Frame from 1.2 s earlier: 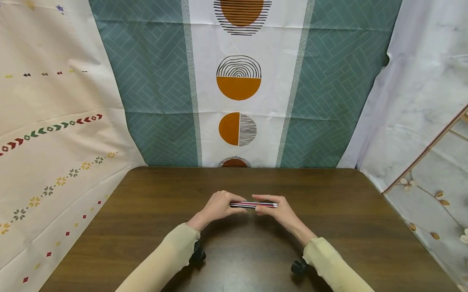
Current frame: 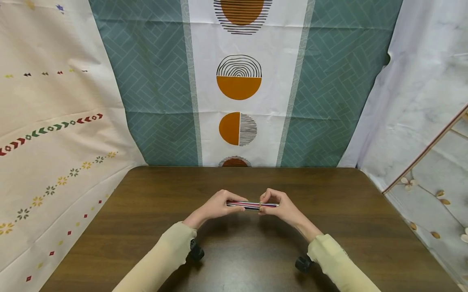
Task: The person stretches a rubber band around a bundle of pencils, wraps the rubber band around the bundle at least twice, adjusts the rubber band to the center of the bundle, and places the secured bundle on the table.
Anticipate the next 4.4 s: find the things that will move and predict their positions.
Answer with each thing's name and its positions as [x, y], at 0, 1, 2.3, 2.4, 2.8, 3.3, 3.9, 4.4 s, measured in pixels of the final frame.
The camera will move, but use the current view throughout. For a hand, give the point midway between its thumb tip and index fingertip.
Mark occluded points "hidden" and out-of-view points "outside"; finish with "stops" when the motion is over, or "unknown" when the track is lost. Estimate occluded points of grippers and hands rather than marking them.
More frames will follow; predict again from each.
bundle of pencils: [252, 205] [253, 202] [255, 192] [255, 192] [256, 189] [257, 189] [256, 193] [256, 192]
thin yellow rubber band: [259, 206] [257, 204] [255, 193] [255, 192] [255, 189] [257, 189] [256, 193] [256, 192]
left hand: [245, 207] [244, 207] [233, 194] [233, 193] stops
right hand: [259, 208] [258, 204] [270, 194] [271, 193] stops

